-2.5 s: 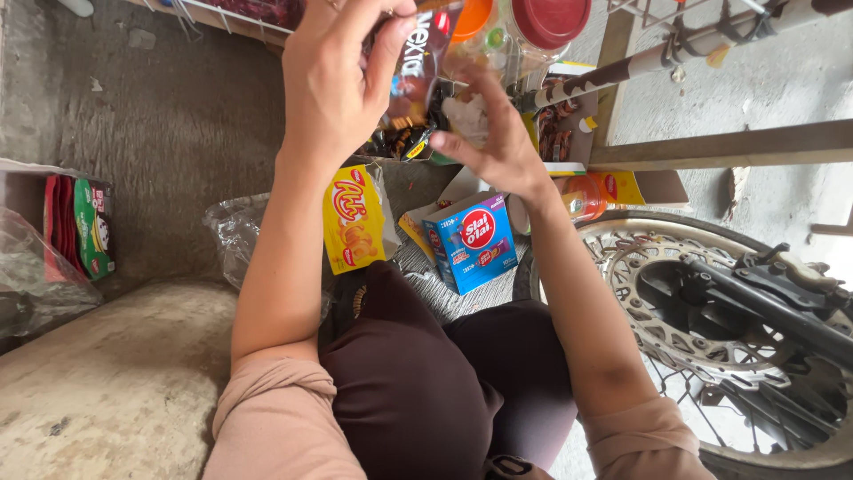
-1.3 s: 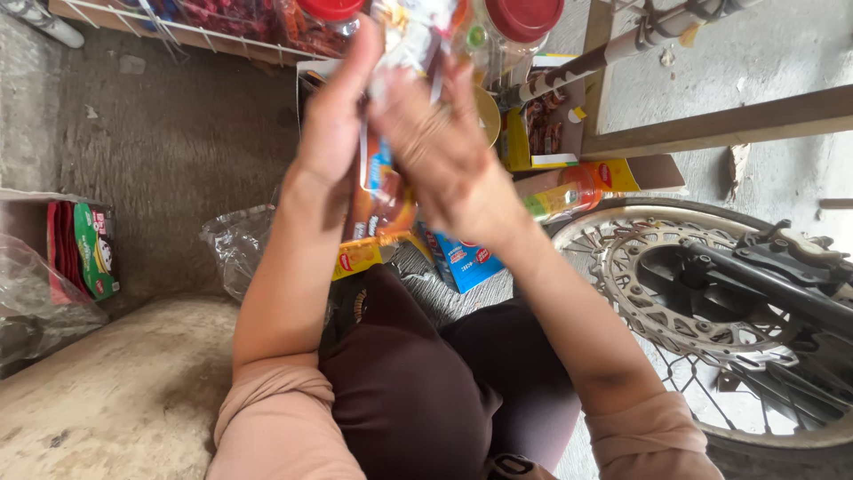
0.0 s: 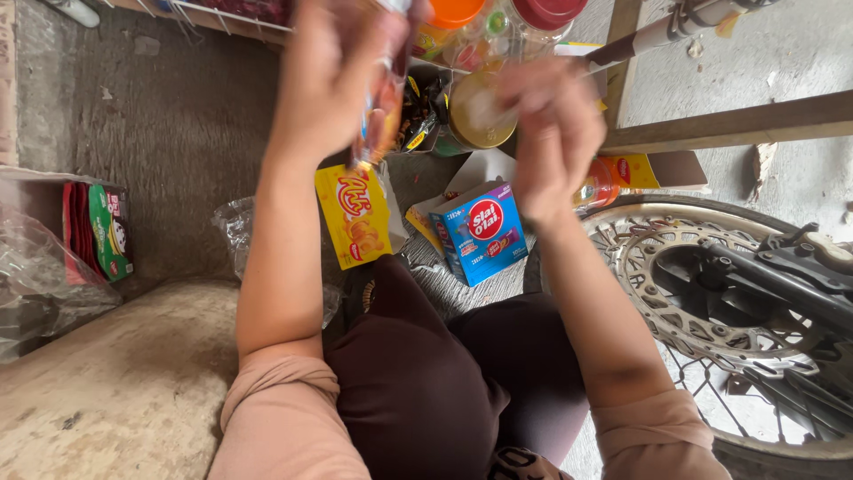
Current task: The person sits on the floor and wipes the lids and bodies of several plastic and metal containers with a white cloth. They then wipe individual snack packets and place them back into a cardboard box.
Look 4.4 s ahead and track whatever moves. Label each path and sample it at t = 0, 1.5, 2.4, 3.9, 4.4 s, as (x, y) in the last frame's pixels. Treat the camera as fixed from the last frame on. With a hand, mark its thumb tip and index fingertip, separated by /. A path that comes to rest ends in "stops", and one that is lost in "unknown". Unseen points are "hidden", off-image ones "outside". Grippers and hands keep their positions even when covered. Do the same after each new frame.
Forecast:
brown Nextar snack packet: (384, 87) (373, 77) (408, 99) (428, 55) (425, 106)
small white cloth: (485, 107) (444, 115) (527, 73) (532, 102) hidden
left hand: (386, 30)/outside (355, 63)/(361, 63) (349, 18)/(437, 38) (333, 31)/(332, 37) (323, 71)/(323, 81)
right hand: (508, 119)/(484, 113) (417, 116)/(414, 85) (506, 90)/(532, 66) (492, 82)/(496, 60) (490, 98)/(494, 88)

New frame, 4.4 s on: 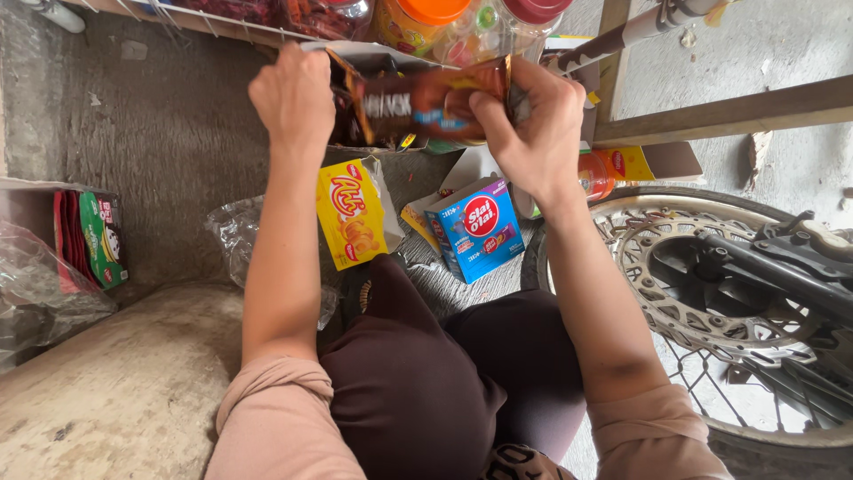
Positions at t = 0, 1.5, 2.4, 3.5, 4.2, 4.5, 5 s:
brown Nextar snack packet: (418, 103) (387, 74) (336, 53) (350, 73) (418, 116) (308, 64) (340, 72)
small white cloth: hidden hidden (359, 129) (376, 129) (436, 59) (375, 126) (434, 100)
left hand: (315, 70)/(315, 79) (348, 3)/(399, 3) outside outside (375, 22)/(447, 55) outside (355, 83)/(366, 65)
right hand: (482, 93)/(486, 83) (409, 118)/(402, 112) (397, 183)/(342, 164) (406, 181)/(357, 168) (444, 125)/(400, 94) (429, 176)/(370, 170) (459, 112)/(425, 86)

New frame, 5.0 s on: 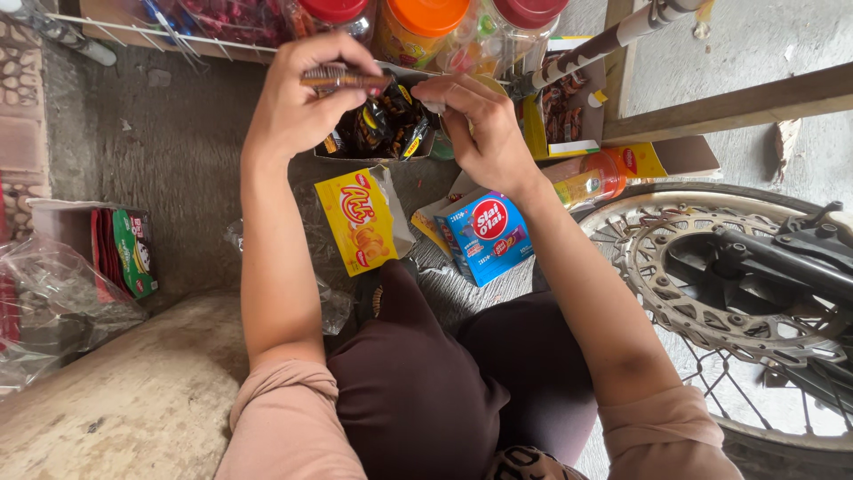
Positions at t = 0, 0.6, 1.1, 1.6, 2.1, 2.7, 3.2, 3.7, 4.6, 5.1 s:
brown Nextar snack packet: (344, 83) (290, 97) (337, 111) hidden hidden hidden hidden hidden hidden hidden
small white cloth: (433, 104) (474, 81) (464, 92) (484, 97) (494, 78) (501, 67) (526, 137) hidden hidden hidden
Apetito cardboard box of snack packets: (376, 123) (376, 123) (376, 123) (376, 123) (376, 123) (376, 123) (376, 123) (370, 107) (359, 100) (351, 74)
clear jar with gold lid: (460, 117) (460, 117) (460, 117) (460, 117) (460, 117) (460, 117) (460, 117) (491, 105) (484, 84) (509, 42)
left hand: (358, 93)/(367, 75) (320, 109)/(320, 104) (327, 109)/(337, 97) (314, 105)/(317, 102) (475, 139)/(472, 102) (483, 138)/(471, 122) (482, 130)/(469, 122) (313, 92)/(299, 58) (299, 76)/(296, 59) (279, 37)/(277, 25)
right hand: (459, 114)/(424, 92) (499, 88)/(468, 67) (485, 96)/(455, 80) (501, 82)/(482, 72) (487, 104)/(479, 81) (502, 107)/(487, 78) (538, 143)/(527, 129) (450, 152)/(520, 94) (443, 133)/(486, 76) (460, 121)/(497, 43)

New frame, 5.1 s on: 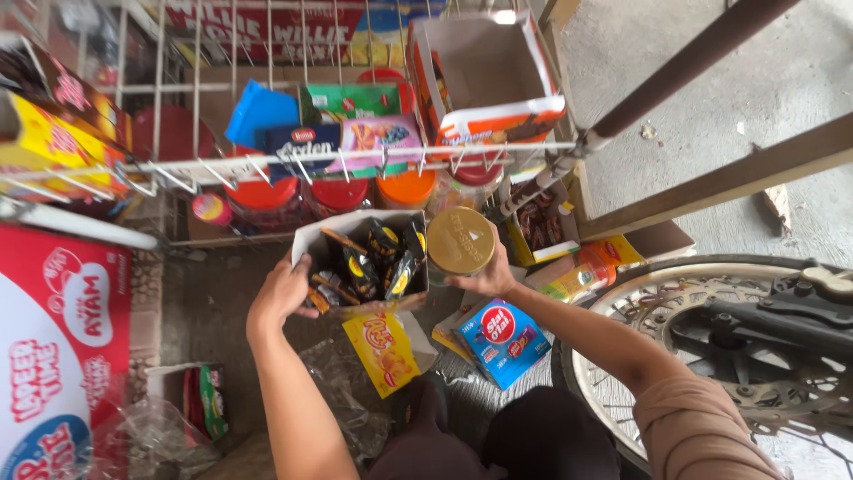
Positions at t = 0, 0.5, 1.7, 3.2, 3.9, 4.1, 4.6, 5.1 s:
Apetito cardboard box of snack packets: (361, 263) (332, 267) outside hidden outside outside hidden hidden
clear jar with gold lid: (460, 244) (478, 236) outside hidden hidden hidden hidden hidden
left hand: (305, 256)/(305, 242) (228, 244)/(240, 228) unknown
right hand: (450, 283)/(470, 218) (470, 279)/(493, 176) unknown

